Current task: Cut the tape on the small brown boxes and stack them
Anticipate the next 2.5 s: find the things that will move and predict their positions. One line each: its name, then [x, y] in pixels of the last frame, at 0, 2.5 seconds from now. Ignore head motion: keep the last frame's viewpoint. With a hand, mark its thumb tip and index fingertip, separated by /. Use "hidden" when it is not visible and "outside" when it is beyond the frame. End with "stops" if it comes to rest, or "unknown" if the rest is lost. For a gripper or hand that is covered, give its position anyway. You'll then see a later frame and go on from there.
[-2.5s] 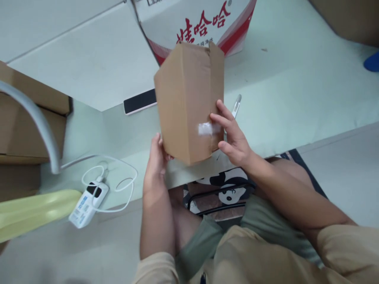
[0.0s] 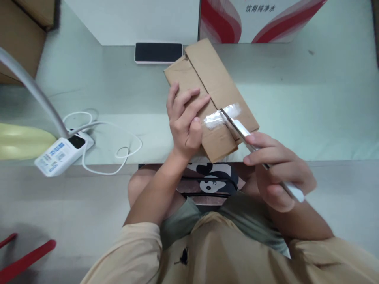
white utility knife: [261, 154] [291, 148]
left hand: [202, 110]/[204, 99] [196, 120]/[211, 99]
right hand: [264, 195]/[259, 181] [345, 219]/[306, 196]

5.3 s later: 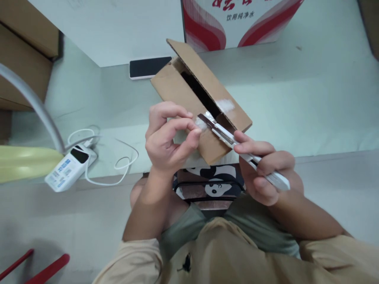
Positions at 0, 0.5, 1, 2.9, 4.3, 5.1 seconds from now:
white utility knife: [244, 151] [246, 141] [248, 147] [249, 147] [249, 143] [247, 135]
left hand: [201, 130]/[198, 130] [207, 164]/[203, 163] [203, 130]/[205, 125] [201, 128]/[203, 134] [199, 122]/[202, 128] [216, 178]/[212, 178]
right hand: [252, 188]/[248, 171] [256, 174]/[257, 159] [260, 174]/[257, 159] [242, 170]/[249, 157] [239, 145]/[254, 144] [249, 142]/[259, 139]

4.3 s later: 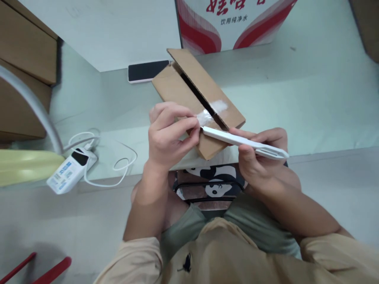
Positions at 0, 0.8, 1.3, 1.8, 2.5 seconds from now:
left hand: [195, 123]/[198, 129] [212, 177]/[207, 176] [222, 181]/[206, 185] [208, 160]/[192, 168] [225, 187]/[224, 189]
right hand: [233, 145]/[248, 143] [244, 141]/[254, 138] stops

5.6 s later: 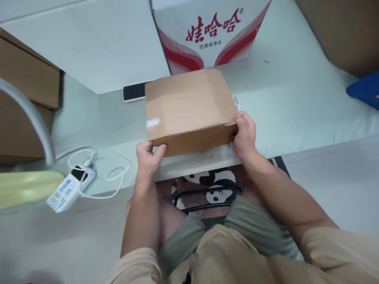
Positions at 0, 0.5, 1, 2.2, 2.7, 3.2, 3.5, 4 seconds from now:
small brown taped cardboard box: [191, 110] [184, 135] hidden hidden [283, 30] stops
small brown taped cardboard box: [24, 128] [24, 128] [24, 128] [24, 128] [24, 128] [24, 128] [24, 128] [21, 101]
left hand: [164, 144]/[159, 145] [139, 135]/[142, 142] unknown
right hand: [239, 113]/[236, 126] [247, 121]/[239, 130] [242, 111]/[234, 114] unknown

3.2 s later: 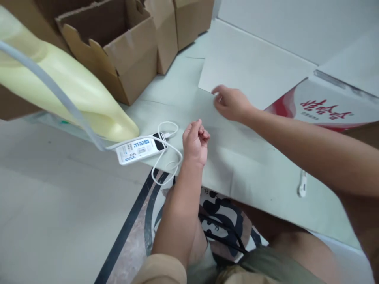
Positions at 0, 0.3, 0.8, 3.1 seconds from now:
small brown taped cardboard box: [113, 49] [113, 49] [192, 66] [297, 153]
left hand: [201, 118]/[197, 130] [191, 116]/[190, 131] [193, 126]/[198, 140] [267, 163]/[260, 175]
right hand: [219, 105]/[211, 95] [132, 68]/[106, 37] [217, 84]/[221, 67] unknown

